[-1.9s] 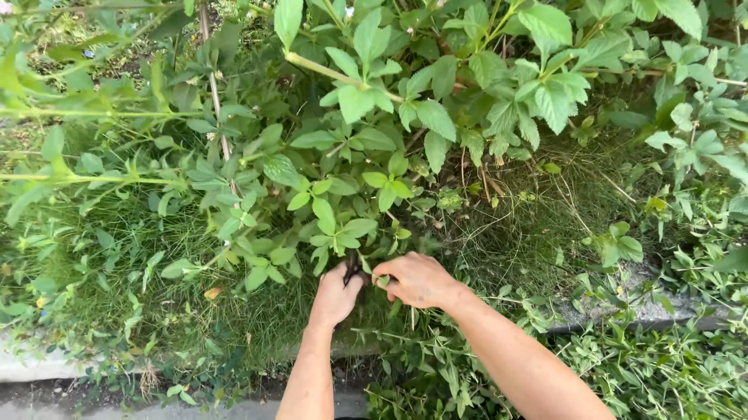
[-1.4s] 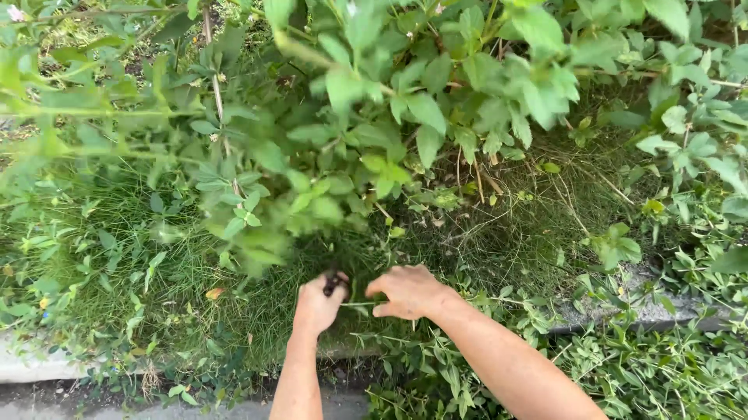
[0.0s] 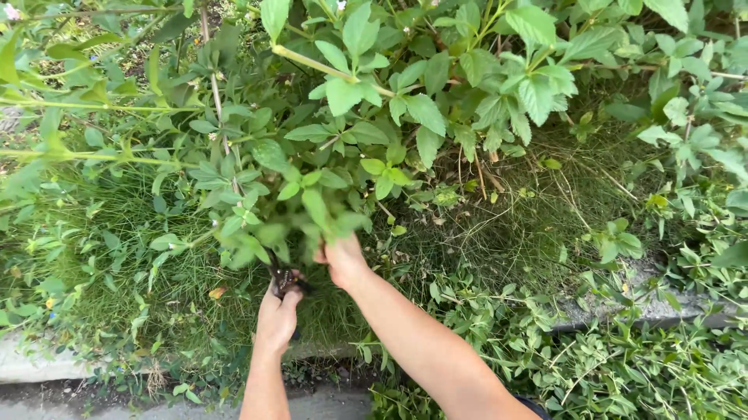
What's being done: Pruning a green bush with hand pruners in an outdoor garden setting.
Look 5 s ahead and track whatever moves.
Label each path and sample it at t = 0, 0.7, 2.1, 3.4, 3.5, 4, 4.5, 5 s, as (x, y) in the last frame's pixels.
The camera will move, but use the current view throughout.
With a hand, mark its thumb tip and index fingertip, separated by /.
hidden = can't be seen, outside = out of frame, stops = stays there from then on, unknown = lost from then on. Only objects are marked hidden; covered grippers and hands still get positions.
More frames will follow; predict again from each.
black hand pruners: (282, 278) hidden (299, 280) hidden hidden hidden hidden hidden
short leafy stem: (318, 216) (348, 264) (369, 292) hidden hidden hidden hidden hidden
long leafy green stem: hidden hidden hidden (337, 316) (355, 309) (389, 319) (367, 322) (382, 327)
left hand: (296, 291)/(297, 275) (320, 257)/(323, 251) (318, 289)/(314, 278) (344, 273)/(340, 258) (341, 282)/(347, 269) (345, 319)/(358, 285) (328, 287)/(334, 265) (342, 260)/(339, 250)
right hand: (325, 231)/(322, 230) (370, 241)/(360, 242) (379, 311)/(389, 295) (360, 257)/(349, 249) (362, 250)/(358, 247) (375, 268)/(358, 247) (378, 255)/(369, 248) (392, 281)/(375, 258)

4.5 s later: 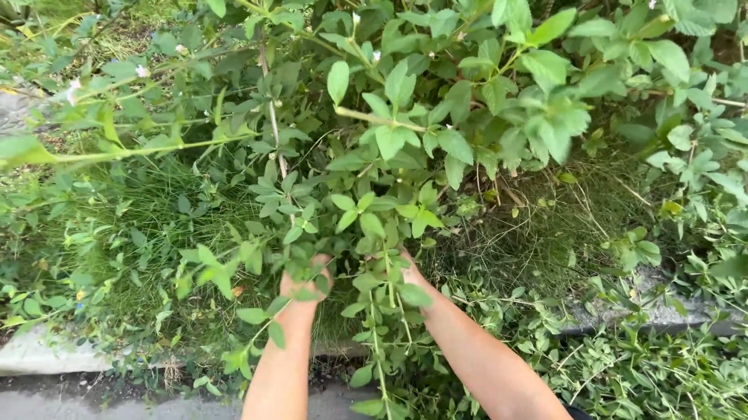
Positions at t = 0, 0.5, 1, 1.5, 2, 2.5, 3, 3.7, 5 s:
black hand pruners: hidden hidden hidden hidden (323, 248) (342, 273) (312, 278) (264, 285) (324, 285)
long leafy green stem: (375, 324) (391, 329) (391, 330) (409, 329) (414, 324) (419, 332) (423, 335) (427, 333) hidden
left hand: (337, 288)/(343, 267) (351, 262)/(349, 252) (351, 260)/(344, 253) (329, 252)/(323, 243) (324, 249)/(316, 248) (344, 282)/(338, 278) (350, 267)/(342, 267) (278, 274)/(275, 264) (334, 278)/(325, 264)
right hand: (387, 258)/(377, 250) (401, 284)/(384, 260) (390, 261)/(383, 262) (379, 273)/(376, 255) (370, 252)/(377, 266) (373, 256)/(371, 251) (387, 267)/(390, 263) (366, 263)/(355, 263) (396, 372)/(404, 368)

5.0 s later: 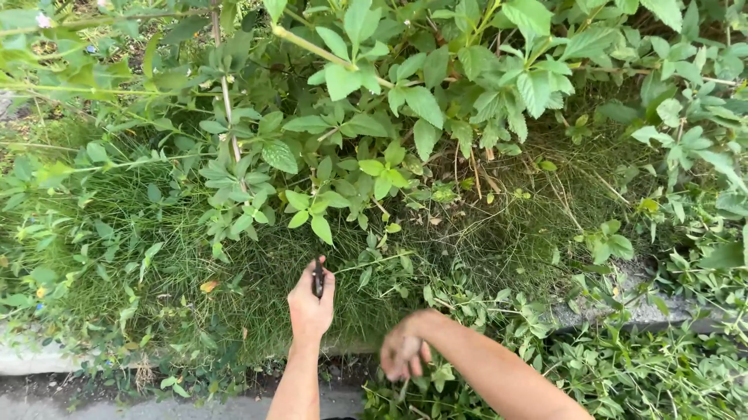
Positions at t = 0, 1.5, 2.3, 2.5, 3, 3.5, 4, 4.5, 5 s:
black hand pruners: (318, 279) (340, 280) (356, 285) (401, 286) (557, 247) (517, 275) (460, 299) (451, 287) (431, 266)
small broad-leaved sprig: (607, 243) (607, 243) (607, 243) (607, 243) (689, 261) hidden hidden hidden hidden
left hand: (329, 272)/(319, 258) (350, 280)/(339, 264) (365, 282)/(363, 259) (406, 291)/(413, 264) (560, 264)/(558, 256) (516, 287)/(518, 276) (468, 313)/(474, 288) (467, 315)/(466, 288) (445, 308)/(443, 275)
right hand: (390, 367)/(398, 363) (350, 278)/(354, 269) (417, 271)/(421, 268) (539, 221)/(560, 206) (596, 236)/(596, 237) (555, 268)/(550, 268) (488, 288)/(490, 263) (470, 270)/(468, 246) (448, 232)/(457, 205)

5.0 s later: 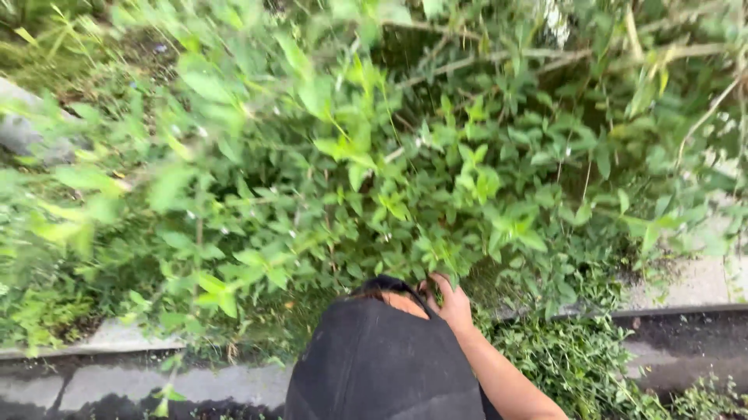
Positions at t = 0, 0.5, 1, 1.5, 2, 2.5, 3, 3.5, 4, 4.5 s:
black hand pruners: (418, 308) (399, 303) (374, 307) (374, 291) (365, 326) (450, 306) (454, 287) (462, 269) (448, 267) (432, 274)
long flowering branch: hidden (345, 172) (345, 172) (367, 177) (445, 188) (474, 202) (472, 191) (463, 195) (450, 192) (365, 97)
left hand: (428, 329)/(426, 308) (409, 313)/(406, 284) (389, 316)/(381, 284) (387, 301)/(378, 264) (371, 334)/(361, 291) (455, 322)/(445, 288) (465, 298)/(458, 270) (458, 290)/(453, 259) (443, 281)/(433, 263) (421, 299)/(415, 268)
right hand: (427, 291)/(432, 275) (426, 292)/(436, 264) (441, 298)/(446, 247) (404, 156)/(394, 151) (434, 194)/(427, 195) (461, 243)/(438, 235) (478, 268)/(469, 266) (487, 274)/(484, 270) (476, 272)/(472, 268) (450, 151)/(442, 126)

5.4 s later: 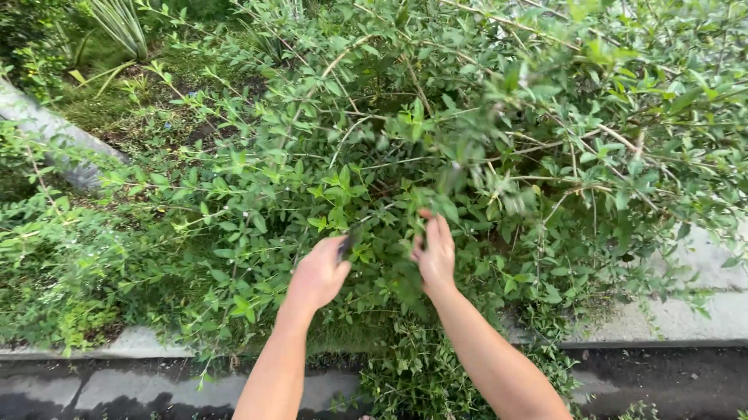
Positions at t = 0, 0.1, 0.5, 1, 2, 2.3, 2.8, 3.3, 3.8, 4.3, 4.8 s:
black hand pruners: (347, 244) (383, 236) (464, 242) (448, 247) (409, 268) (398, 282) (267, 238) (335, 273) (390, 290) (424, 313) (442, 310)
long flowering branch: (458, 169) (467, 180) (492, 195) (482, 202) hidden hidden hidden hidden hidden hidden hidden
arching woody leafy branch: (286, 134) (286, 134) (286, 134) (286, 134) (286, 134) (286, 134) (275, 146) (310, 170) (370, 161) (361, 174) (355, 171)
left hand: (342, 263)/(341, 240) (374, 254)/(377, 232) (450, 255)/(448, 244) (441, 257)/(432, 248) (397, 280)/(403, 266) (388, 296)/(394, 274) (281, 251)/(279, 234) (343, 286)/(345, 268) (397, 303)/(403, 273) (416, 323)/(421, 304) (439, 326)/(442, 304)
right hand: (432, 220)/(418, 213) (444, 235)/(432, 230) (479, 254)/(465, 251) (466, 256)/(456, 253) (430, 266)/(432, 243) (421, 244)/(422, 223) (381, 272)/(378, 256) (359, 303)/(360, 280) (397, 308)/(397, 300) (457, 303)/(454, 299) (463, 316)/(461, 299)

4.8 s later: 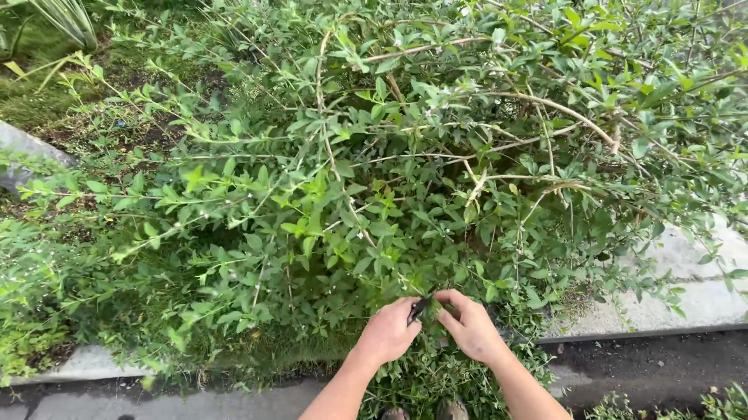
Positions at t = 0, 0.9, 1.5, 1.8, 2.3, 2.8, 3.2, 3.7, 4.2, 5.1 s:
black hand pruners: (418, 308) (391, 313) (343, 294) (354, 275) (358, 268) (344, 267) (335, 278) (306, 284) (342, 222) (328, 224)
arching woody leafy branch: (334, 169) (322, 176) (341, 166) (335, 181) (339, 170) (333, 170) (319, 168) (333, 170) (355, 171) (328, 165)
left hand: (417, 324)/(418, 301) (388, 328)/(383, 314) (348, 305)/(351, 299) (355, 282)/(356, 273) (359, 279)/(354, 279) (346, 273)/(338, 276) (336, 286)/(328, 280) (312, 294)/(311, 284) (347, 230)/(342, 226) (335, 230)/(327, 230)
right hand: (439, 312)/(437, 295) (379, 284)/(365, 277) (393, 273)/(390, 258) (386, 296)/(386, 283) (400, 289)/(397, 278) (388, 275)/(379, 267) (332, 220)/(331, 220) (349, 214)/(337, 217) (375, 244)/(376, 244) (379, 263)/(379, 256)

